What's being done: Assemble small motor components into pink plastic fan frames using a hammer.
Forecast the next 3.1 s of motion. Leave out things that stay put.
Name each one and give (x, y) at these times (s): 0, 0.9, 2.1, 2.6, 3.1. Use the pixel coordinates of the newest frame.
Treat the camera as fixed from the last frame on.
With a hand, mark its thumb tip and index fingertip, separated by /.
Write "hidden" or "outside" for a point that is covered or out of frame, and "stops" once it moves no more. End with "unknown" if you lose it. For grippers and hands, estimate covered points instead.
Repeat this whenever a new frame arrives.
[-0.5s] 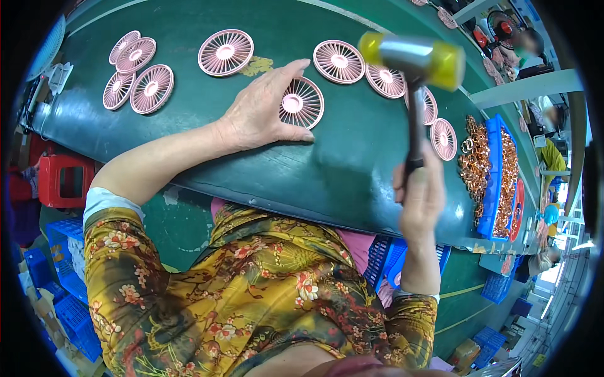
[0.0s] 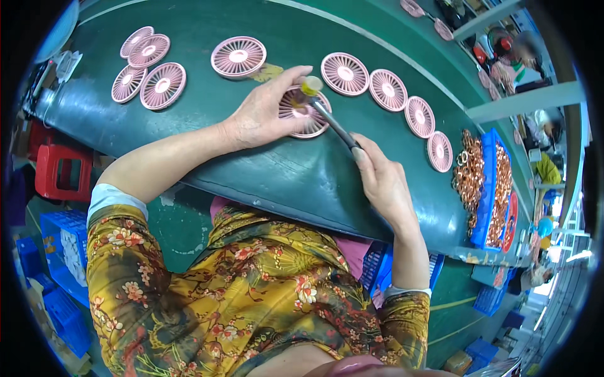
yellow-tipped hammer: (329, 117) (369, 99) (378, 119) stops
pink round fan frame: (304, 111) (332, 73) hidden hidden hidden
pink round fan frame: (238, 57) (266, 98) (386, 41) hidden hidden
left hand: (309, 120)/(305, 64) (270, 124)/(272, 55) (377, 69)/(386, 51) (313, 31)/(315, 15) unknown
right hand: (357, 153)/(355, 138) (377, 142)/(380, 137) (421, 127)/(426, 132) (442, 139)/(445, 144) (442, 128)/(443, 134)

